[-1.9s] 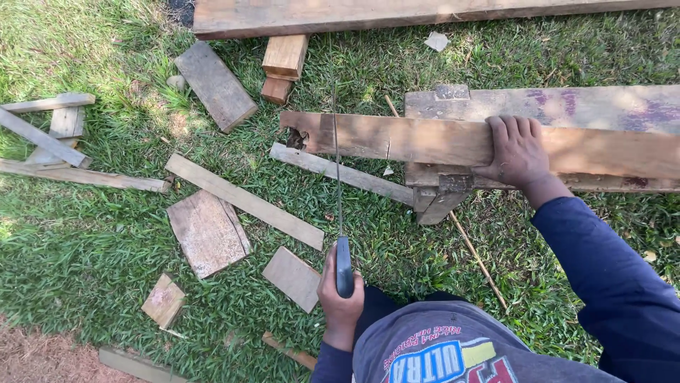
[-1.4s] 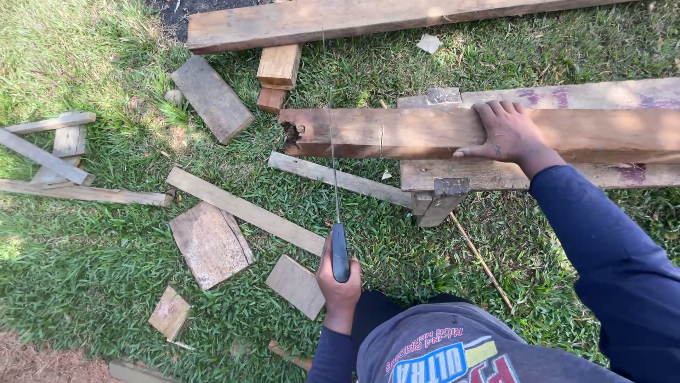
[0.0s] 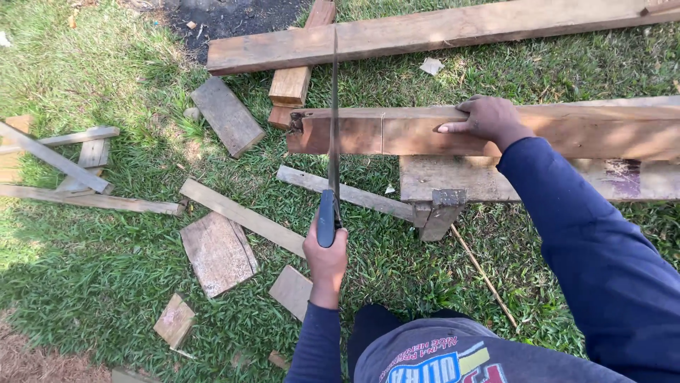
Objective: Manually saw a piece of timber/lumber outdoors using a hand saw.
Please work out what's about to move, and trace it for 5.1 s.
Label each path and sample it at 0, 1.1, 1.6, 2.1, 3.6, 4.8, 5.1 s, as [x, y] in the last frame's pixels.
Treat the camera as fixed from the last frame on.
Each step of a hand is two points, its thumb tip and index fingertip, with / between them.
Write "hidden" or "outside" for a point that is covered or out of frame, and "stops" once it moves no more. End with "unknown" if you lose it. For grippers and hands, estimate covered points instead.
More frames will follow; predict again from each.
hand saw with dark handle: [334, 154] [339, 159] [381, 170] [379, 191] [383, 211] [388, 146] [384, 227]
thick timber beam with notched end: [499, 131] [506, 144] [523, 134] [510, 144] [502, 144] [506, 138] [502, 137]
left hand: [341, 229]/[325, 206] [351, 232]/[332, 209] [377, 249]/[361, 222] [381, 270]/[365, 241] [403, 279]/[392, 280] [401, 213]/[393, 214] [398, 307]/[388, 309]
right hand: [441, 137]/[458, 110] [460, 167]/[459, 118] [459, 158]/[458, 110] [414, 140]/[433, 111] [410, 129]/[420, 114] [407, 117]/[414, 117] [405, 116]/[411, 117]

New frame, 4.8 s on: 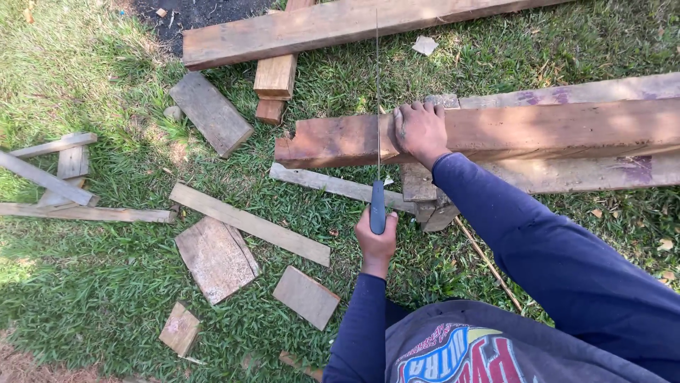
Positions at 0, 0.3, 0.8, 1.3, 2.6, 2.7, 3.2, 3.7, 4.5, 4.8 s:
hand saw with dark handle: [378, 144] [377, 226] [377, 184] [380, 195] [378, 240] [377, 247] [378, 129] [377, 213] [381, 163] [382, 166]
thick timber beam with notched end: [497, 132] [493, 131] [492, 130] [491, 128] [487, 131] [484, 129] [493, 128] [496, 125] [483, 122] [488, 121]
left hand: [393, 212]/[386, 213] [395, 307]/[385, 310] [391, 258]/[384, 259] [397, 270]/[392, 271] [394, 320]/[384, 324] [393, 330]/[385, 332] [388, 197]/[381, 200] [391, 284]/[383, 286] [409, 228]/[400, 233] [406, 234]/[399, 236]
right hand: [396, 113]/[403, 112] [394, 112]/[400, 112] [396, 108]/[404, 110] [393, 109]/[400, 113] [390, 160]/[398, 106] [389, 161]/[397, 109] [390, 156]/[401, 103] [395, 154]/[404, 100] [401, 157]/[398, 101] [400, 160]/[399, 104]

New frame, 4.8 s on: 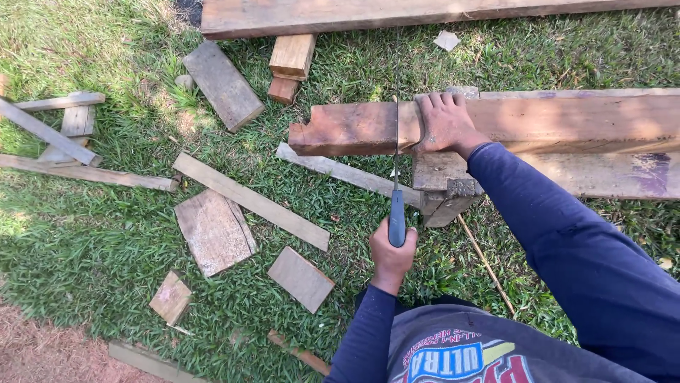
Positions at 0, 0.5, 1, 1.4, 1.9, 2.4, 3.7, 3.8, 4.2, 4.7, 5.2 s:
hand saw with dark handle: [396, 157] [391, 213] [393, 190] [391, 175] [397, 180] [391, 173] [399, 157] [398, 155] [394, 152] [395, 151] [399, 147]
thick timber beam with notched end: [508, 124] [506, 128] [502, 127] [499, 127] [500, 129] [513, 138] stops
left hand: [413, 228]/[405, 230] [406, 286]/[397, 286] [407, 261]/[398, 267] [403, 242]/[397, 243] [419, 250]/[407, 255] [405, 246]/[397, 249] [418, 236]/[407, 238] [415, 232]/[405, 236] [409, 229]/[399, 231] [412, 229]/[400, 232] [416, 222]/[404, 227]
right hand: [414, 155]/[420, 98] [412, 156]/[418, 98] [410, 153]/[417, 99] [410, 152]/[416, 97] [423, 162]/[412, 113] [416, 152]/[407, 102] [437, 162]/[435, 106] [436, 163]/[435, 106] [434, 156]/[436, 109] [426, 154]/[431, 104] [431, 158]/[436, 105]

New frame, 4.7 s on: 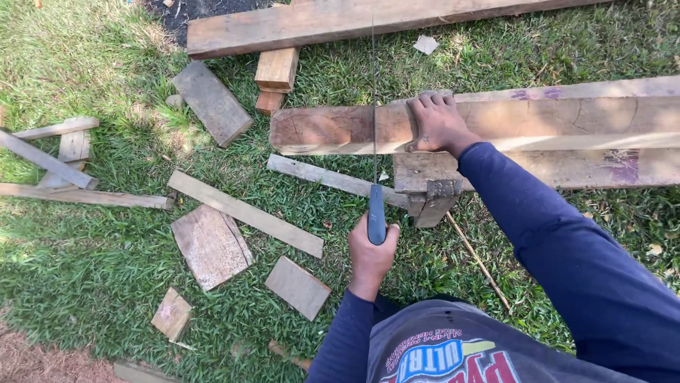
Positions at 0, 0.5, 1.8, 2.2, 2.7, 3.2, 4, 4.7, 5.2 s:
hand saw with dark handle: [375, 149] [376, 145] [381, 165] [382, 178] [381, 200] [382, 191] [383, 187] [381, 182] [381, 178]
thick timber beam with notched end: [494, 124] [494, 128] [496, 124] [498, 125] [498, 126] [495, 127] [499, 124] [505, 122] [509, 126]
left hand: [396, 224]/[385, 228] [397, 216]/[387, 222] [405, 240]/[395, 244] [407, 253]/[396, 257] [404, 275]/[395, 278] [404, 266]/[394, 271] [407, 262]/[397, 266] [399, 255]/[388, 258] [398, 252]/[388, 255]

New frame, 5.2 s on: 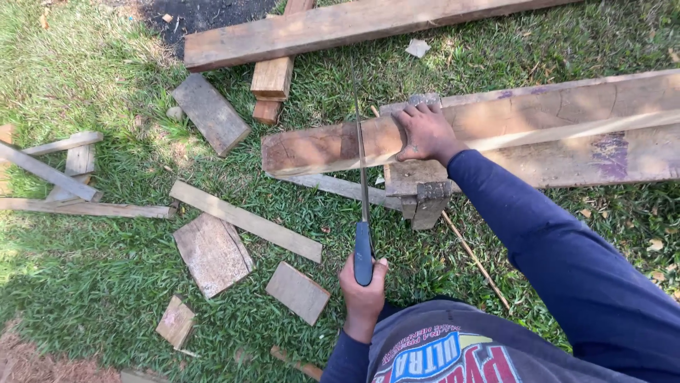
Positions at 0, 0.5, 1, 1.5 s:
thick timber beam with notched end: [489, 127] [478, 127] [479, 134] [479, 141]

